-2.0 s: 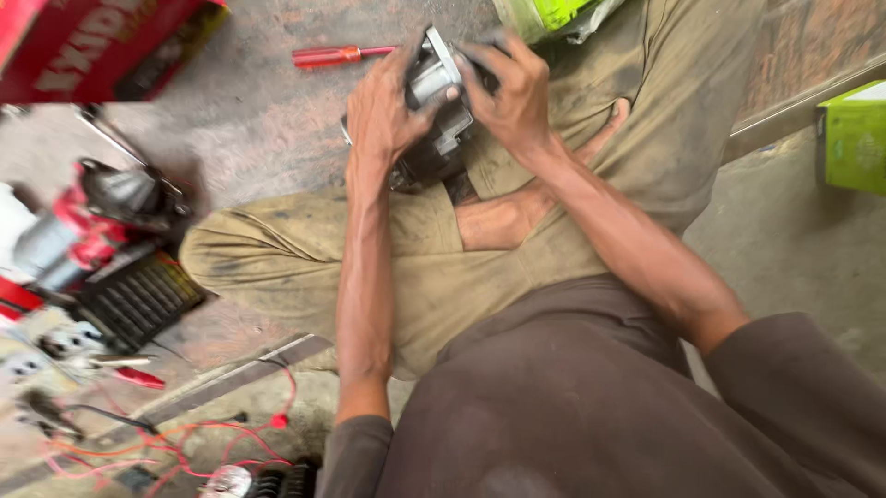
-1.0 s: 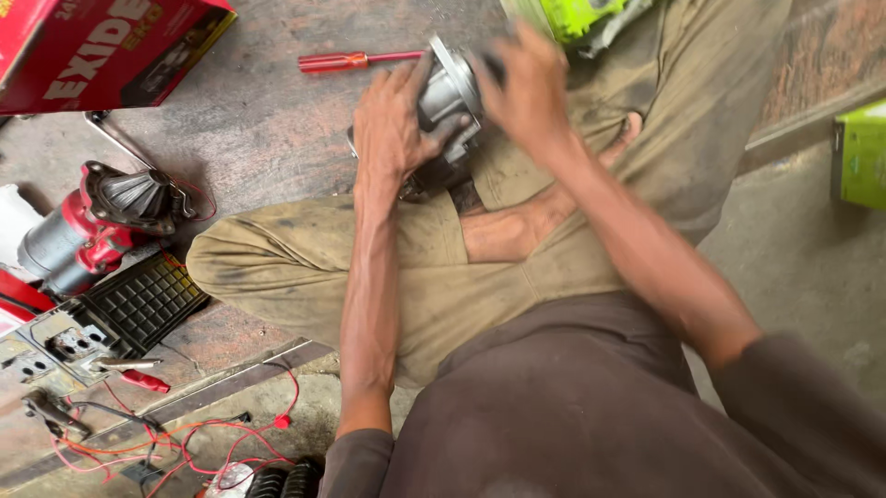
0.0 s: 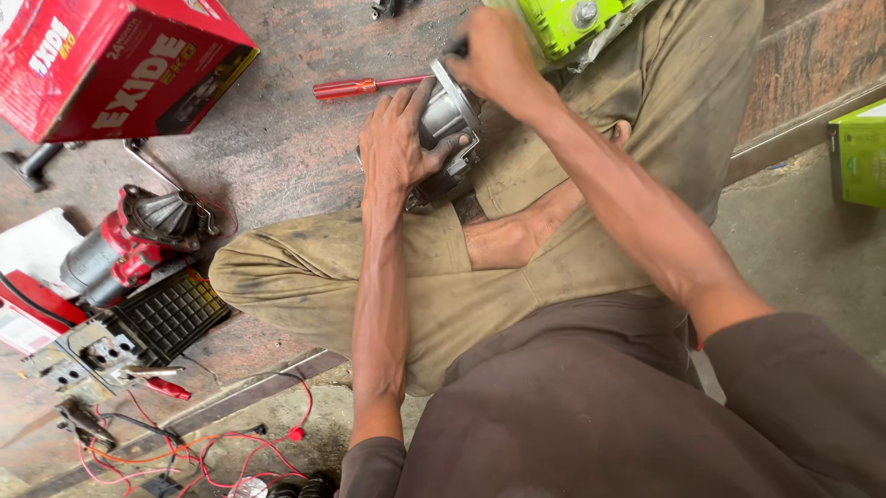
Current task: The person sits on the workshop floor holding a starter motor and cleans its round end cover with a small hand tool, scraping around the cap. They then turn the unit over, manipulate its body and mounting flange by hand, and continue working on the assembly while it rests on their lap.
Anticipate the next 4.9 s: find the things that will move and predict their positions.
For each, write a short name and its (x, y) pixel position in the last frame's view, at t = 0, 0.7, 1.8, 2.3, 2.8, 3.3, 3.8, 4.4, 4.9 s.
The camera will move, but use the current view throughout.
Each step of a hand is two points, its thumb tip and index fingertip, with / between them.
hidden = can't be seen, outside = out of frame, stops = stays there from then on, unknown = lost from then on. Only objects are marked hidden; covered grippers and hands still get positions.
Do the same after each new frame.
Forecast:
small dark piece of sandpaper: (458, 50) hidden (480, 135) (472, 138) (492, 132) (467, 74) (467, 68) (489, 97) (476, 80)
right hand: (449, 60)/(453, 49) (448, 62)/(467, 48) (471, 113)/(464, 116) (474, 123)/(469, 126) (484, 110)/(475, 111) (455, 79)/(454, 65) (458, 76)/(464, 59) (464, 69)/(465, 53) (471, 87)/(470, 77)

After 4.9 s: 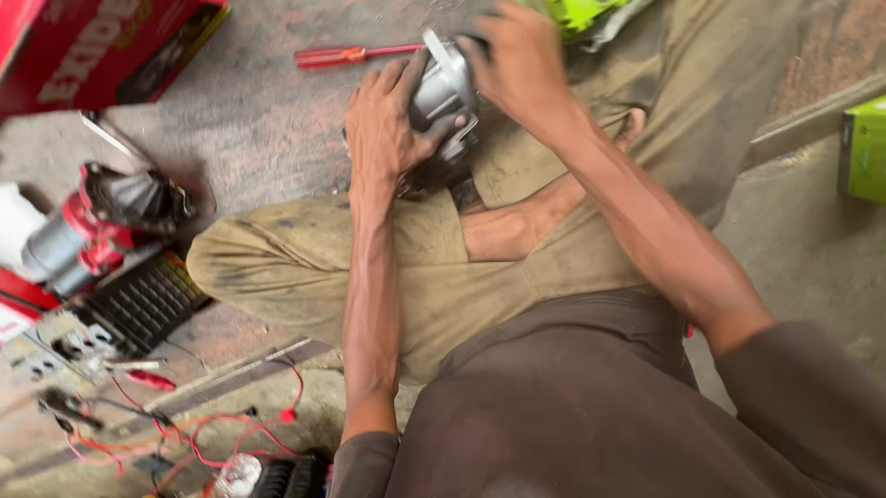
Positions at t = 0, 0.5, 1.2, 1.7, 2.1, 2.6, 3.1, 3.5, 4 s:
small dark piece of sandpaper: (476, 48) (511, 75) (489, 97) (488, 91) (484, 88) (494, 75) (481, 50) (514, 71) (483, 60)
right hand: (470, 57)/(470, 44) (501, 78)/(501, 67) (490, 81)/(476, 78) (491, 73)/(482, 76) (494, 72)/(491, 62) (475, 58)/(475, 41) (459, 51)/(475, 35) (496, 71)/(496, 57) (477, 62)/(474, 46)

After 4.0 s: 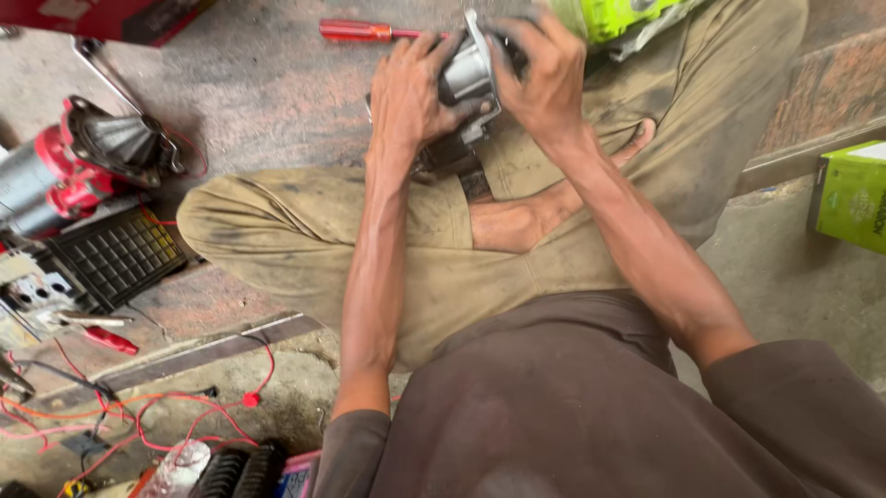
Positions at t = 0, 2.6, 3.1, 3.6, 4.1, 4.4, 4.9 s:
silver and black starter motor: (460, 94) (459, 89) (460, 87) (455, 81) stops
small dark piece of sandpaper: (512, 55) hidden (497, 14) (482, 78) (483, 46) (491, 76) (492, 68)
left hand: (486, 109)/(457, 30) (475, 108)/(449, 35) (475, 107)/(448, 32) (463, 111)/(432, 29) (473, 107)/(444, 31) (471, 103)/(444, 26) (469, 105)/(438, 30)

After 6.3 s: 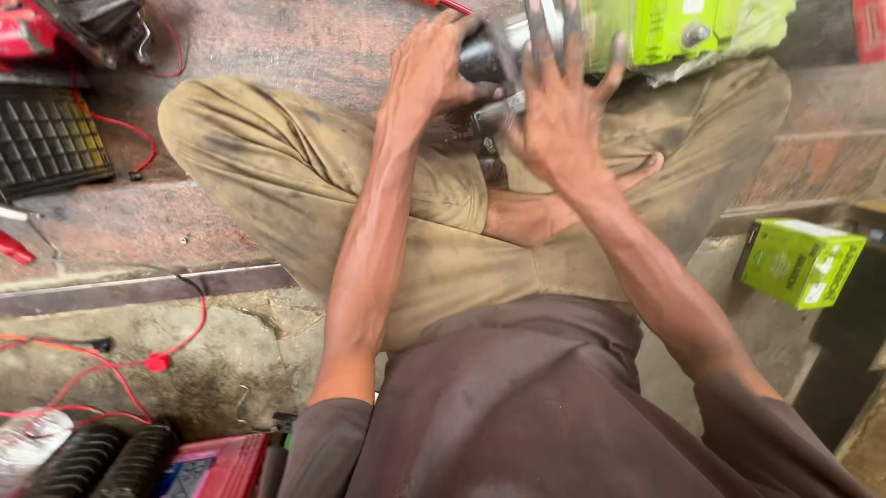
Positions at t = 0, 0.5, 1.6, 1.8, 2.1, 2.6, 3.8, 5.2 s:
silver and black starter motor: (491, 69) (491, 83) (500, 71) (496, 71) (490, 69) (480, 66) (475, 72) (456, 81)
small dark piece of sandpaper: (505, 58) (507, 67) hidden hidden hidden hidden (568, 61) (487, 88)
left hand: (497, 94)/(482, 18) (482, 112)/(499, 17) (500, 100)/(485, 24) (496, 97)/(481, 17) (484, 100)/(477, 23) (480, 94)/(472, 14) (490, 83)/(485, 33) (456, 112)/(438, 38)
right hand: (506, 129)/(535, 67) (506, 79)/(508, 28) (511, 129)/(529, 45) (519, 118)/(533, 38) (500, 106)/(528, 29) (519, 55)/(520, 14) (564, 69)/(564, 40) (486, 112)/(493, 69)

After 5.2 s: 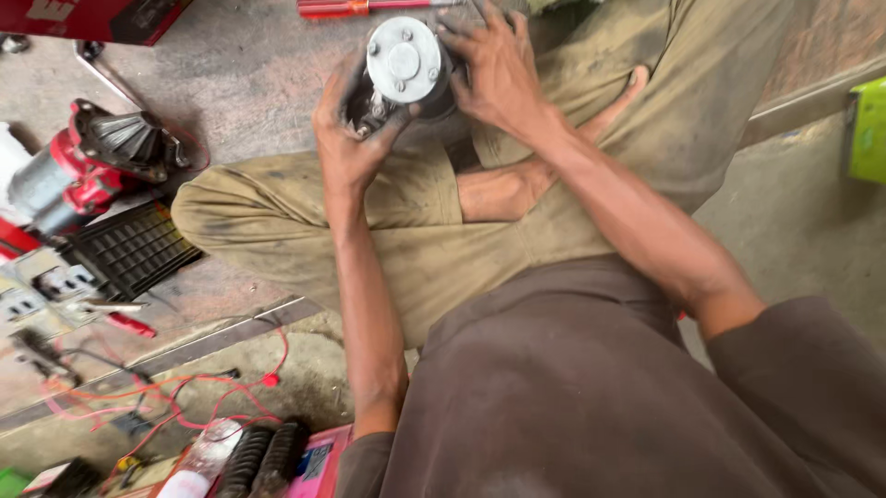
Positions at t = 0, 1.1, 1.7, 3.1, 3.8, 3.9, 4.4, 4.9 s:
silver and black starter motor: (403, 80) (412, 90) (413, 96) (397, 80) (416, 82) stops
small dark piece of sandpaper: (454, 62) (480, 69) (517, 42) (460, 68) (462, 62) (459, 60) (489, 50) (455, 75)
left hand: (415, 109)/(369, 49) (421, 127)/(383, 66) (395, 141)/(394, 59) (433, 101)/(366, 38) (448, 83)/(389, 27) (452, 80)/(390, 29) (433, 107)/outside (420, 45)/(414, 46)
right hand: (464, 86)/(451, 42) (461, 57)/(487, 34) (480, 50)/(489, 44) (443, 62)/(460, 52) (445, 67)/(458, 66) (445, 65)/(458, 54) (462, 56)/(477, 48) (441, 77)/(445, 69)

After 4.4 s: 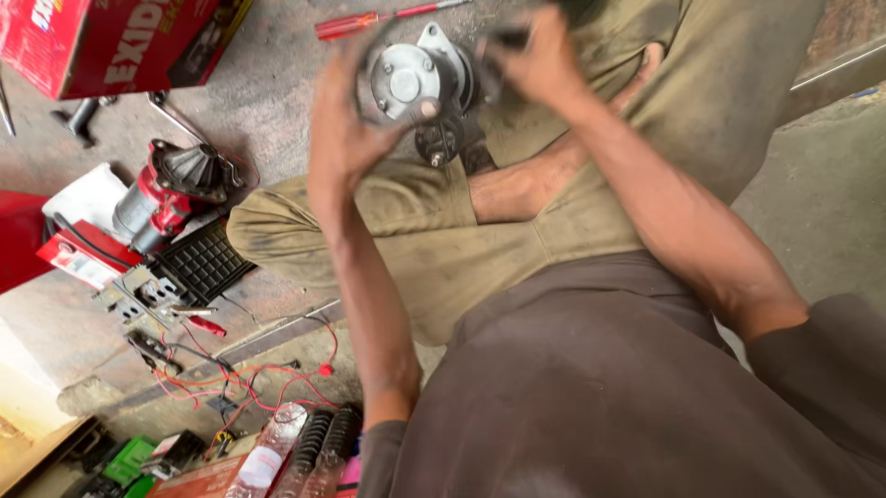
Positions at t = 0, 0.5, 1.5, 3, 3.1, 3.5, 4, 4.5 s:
small dark piece of sandpaper: (507, 39) (471, 71) (463, 87) (464, 103) (469, 101) (518, 68) (496, 70) (477, 72)
left hand: (441, 113)/(388, 18) (422, 54)/(419, 55) (395, 71)/(405, 72) (387, 74)/(406, 79) (384, 74)/(404, 79) (367, 94)/(362, 81) (445, 126)/(374, 74) (452, 120)/(405, 78)
right hand: (479, 50)/(496, 38) (457, 75)/(461, 67) (449, 94)/(453, 86) (449, 105)/(464, 68) (449, 102)/(466, 64) (488, 52)/(503, 40) outside (458, 73)/(468, 60)

